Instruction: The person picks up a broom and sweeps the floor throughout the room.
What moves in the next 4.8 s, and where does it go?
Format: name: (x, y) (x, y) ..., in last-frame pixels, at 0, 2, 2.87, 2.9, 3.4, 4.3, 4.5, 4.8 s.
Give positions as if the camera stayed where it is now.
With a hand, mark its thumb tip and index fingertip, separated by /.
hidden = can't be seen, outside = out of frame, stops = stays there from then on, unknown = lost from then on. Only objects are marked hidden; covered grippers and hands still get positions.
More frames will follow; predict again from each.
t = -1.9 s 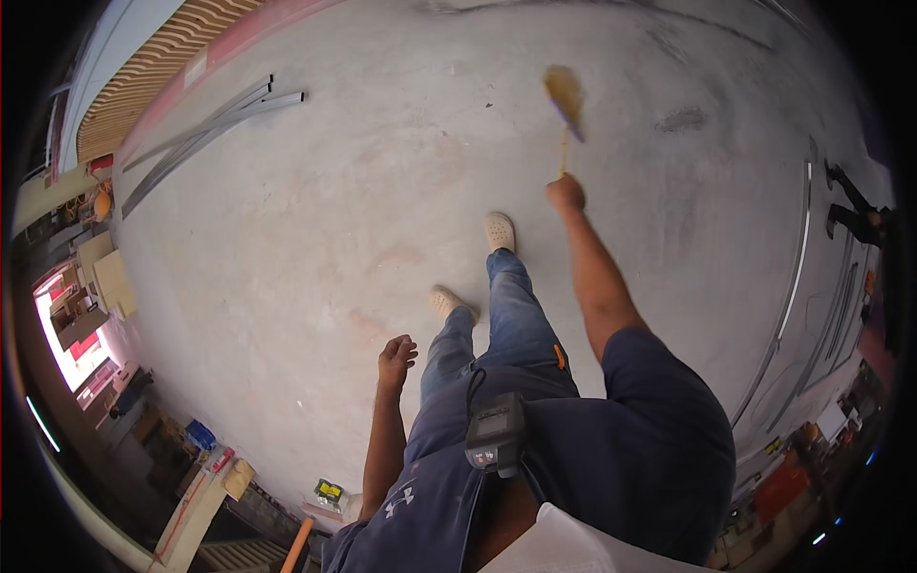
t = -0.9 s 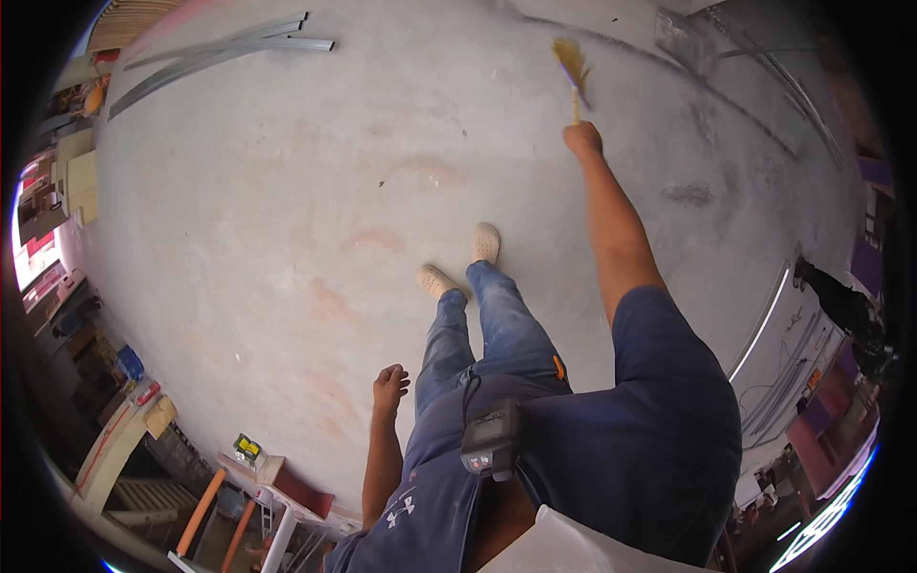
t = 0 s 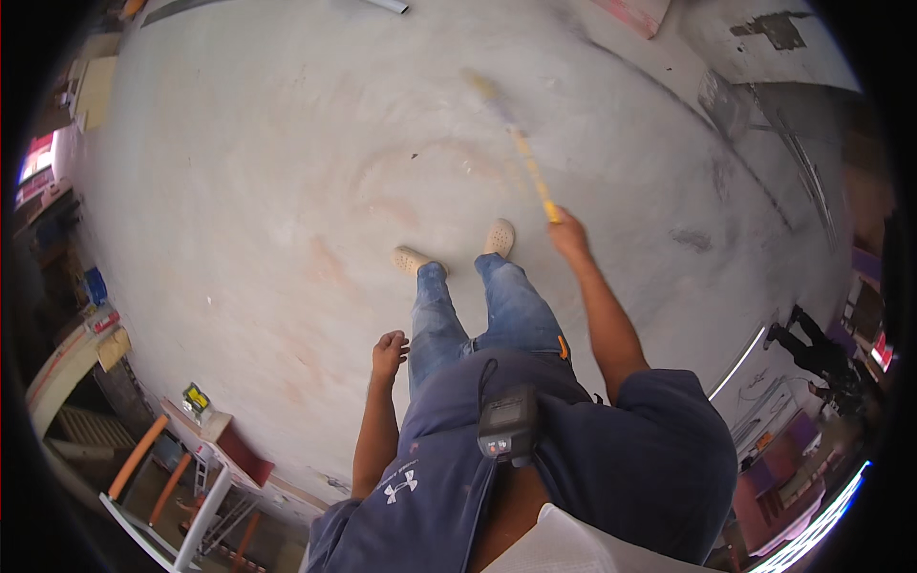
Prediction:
yellow broom with purple head: (516, 136) (373, 219) (462, 69) (476, 65) (384, 79) (375, 24) (340, 38) (249, 146)
left hand: (401, 334)/(403, 334) (392, 359)/(400, 359) (341, 314)/(350, 315) (339, 314)/(348, 315) (307, 278)/(319, 279) (317, 289)/(329, 289) (316, 279)/(329, 279) (356, 284)/(371, 282)
right hand: (555, 221)/(555, 209) (365, 247)/(366, 250) (493, 115)/(494, 119) (499, 109)/(501, 113) (385, 129)/(391, 128) (402, 51)/(407, 53) (348, 59)/(355, 58) (268, 157)/(275, 153)

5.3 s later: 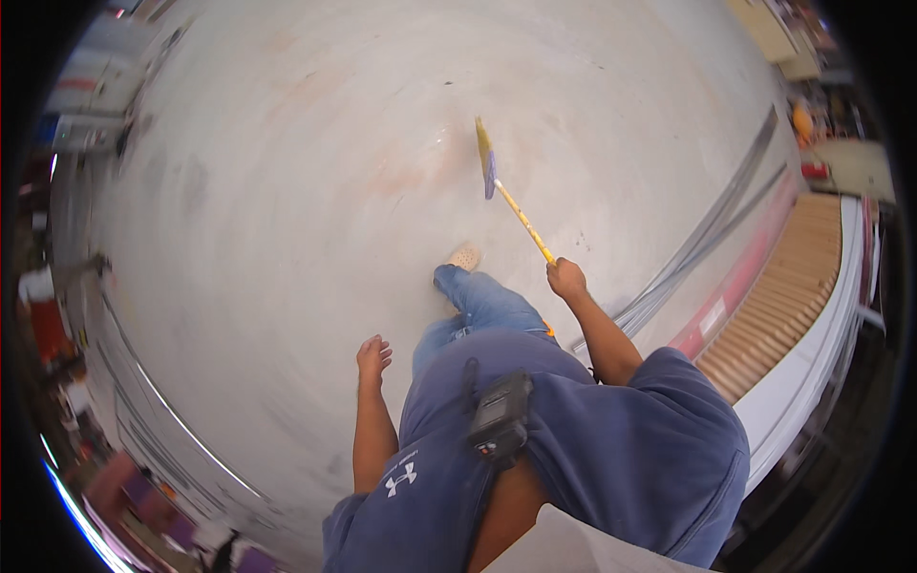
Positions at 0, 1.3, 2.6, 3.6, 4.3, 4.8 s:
yellow broom with purple head: (502, 188) (590, 100) (601, 124) (328, 278) (421, 127) (424, 94)
left hand: (378, 337)/(381, 338) (485, 331)/(483, 336) (489, 313)/(486, 316) (391, 346)/(396, 345) (365, 339)/(372, 340) (371, 306)/(377, 308)
right hand: (551, 263)/(559, 268) (634, 131)/(637, 136) (643, 147)/(641, 148) (381, 278)/(384, 277) (485, 123)/(488, 125) (494, 107)/(492, 109)

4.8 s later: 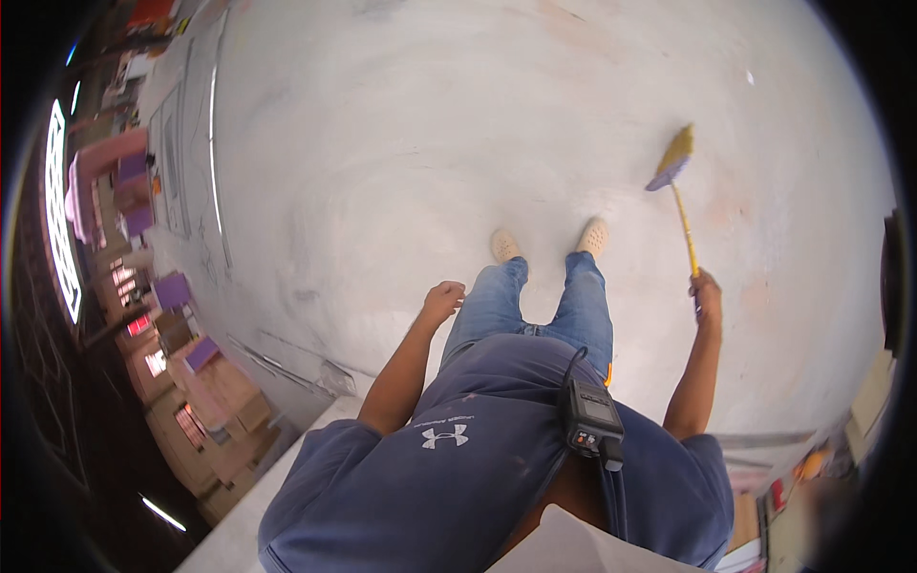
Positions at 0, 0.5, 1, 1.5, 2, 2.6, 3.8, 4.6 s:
yellow broom with purple head: (675, 191) (419, 178) (458, 143) (483, 105) (448, 69) (715, 133) (709, 138) (490, 0)
left hand: (460, 288)/(462, 289) (427, 274)/(432, 274) (392, 305)/(400, 310) (377, 242)/(385, 244) (352, 254)/(357, 255) (402, 117)/(404, 124) (424, 92)/(425, 102) (368, 64)/(371, 73)
right hand: (695, 277)/(692, 272) (482, 209)/(487, 208) (509, 170)/(512, 169) (531, 174)/(535, 169) (464, 96)/(469, 101) (710, 178)/(709, 183) (693, 200)/(695, 198) (512, 31)/(516, 34)

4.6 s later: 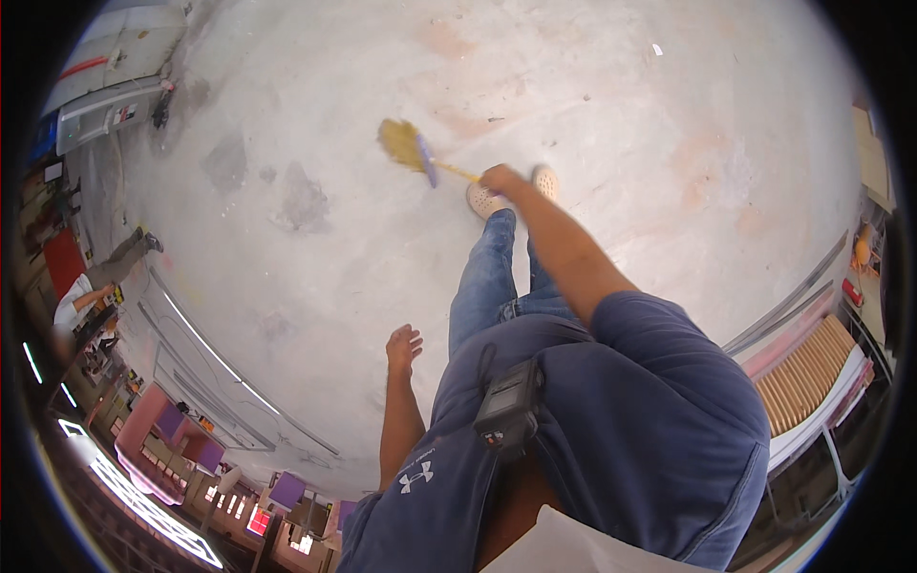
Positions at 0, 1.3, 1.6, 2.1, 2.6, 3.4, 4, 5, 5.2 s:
yellow broom with purple head: (436, 163) (575, 98) (675, 109) (548, 51) (402, 64) (479, 19) outside outside (384, 18)
left hand: (408, 327)/(409, 324) (416, 225)/(414, 230) (431, 199)/(428, 204) (407, 187)/(408, 194) (333, 210)/(338, 214) (332, 165)/(338, 171) (309, 157)/(313, 166) (340, 74)/(343, 84) (315, 90)/(317, 100)
right hand: (482, 191)/(484, 188) (630, 148)/(626, 145) (700, 163)/(700, 168) (603, 165)/(612, 171) (461, 90)/(473, 93) (556, 81)/(569, 91) (467, 13)/(477, 17) (531, 51)/(541, 63) (443, 52)/(453, 60)

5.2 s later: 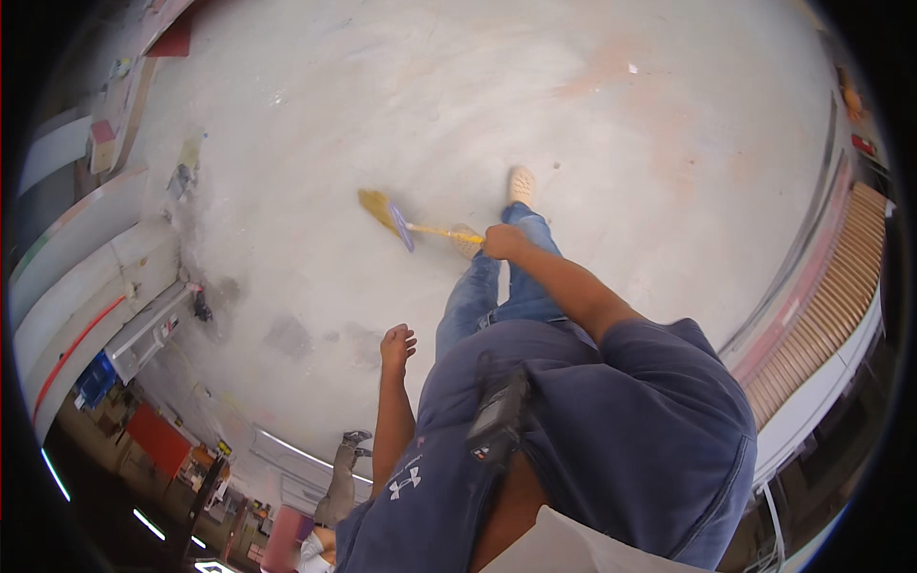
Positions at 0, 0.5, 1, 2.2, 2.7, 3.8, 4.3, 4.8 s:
yellow broom with purple head: (413, 228) (530, 145) (665, 119) (379, 99) (507, 13) (343, 12) (248, 70) outside
left hand: (404, 327)/(406, 326) (415, 314)/(416, 314) (405, 254)/(405, 255) (338, 293)/(346, 296) (306, 225)/(313, 227) (277, 178)/(288, 182) (258, 173)/(268, 178) (251, 129)/(259, 137)
right hand: (485, 246)/(493, 244) (609, 184)/(612, 184) (679, 188)/(679, 193) (438, 97)/(440, 100) (540, 50)/(542, 58) (386, 12)/(386, 19) (298, 74)/(303, 75) outside/(337, 1)

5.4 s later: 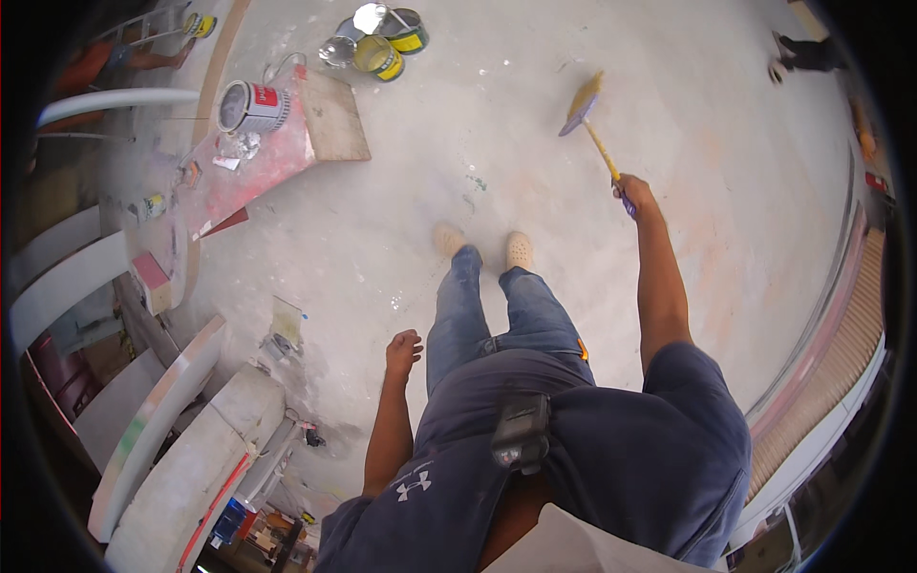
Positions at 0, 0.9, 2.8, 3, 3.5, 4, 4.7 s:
yellow broom with purple head: (589, 129) (522, 63) (573, 196) (530, 213) (664, 140) (682, 131) (660, 63)
left hand: (413, 333)/(414, 332) (347, 211)/(352, 214) outside outside outside outside outside
right hand: (618, 179)/(613, 184) (560, 93)/(558, 102) (506, 190)/(502, 194) (491, 190)/(484, 189) (649, 90)/(642, 90) (628, 107)/(625, 112) (641, 40)/(635, 42)

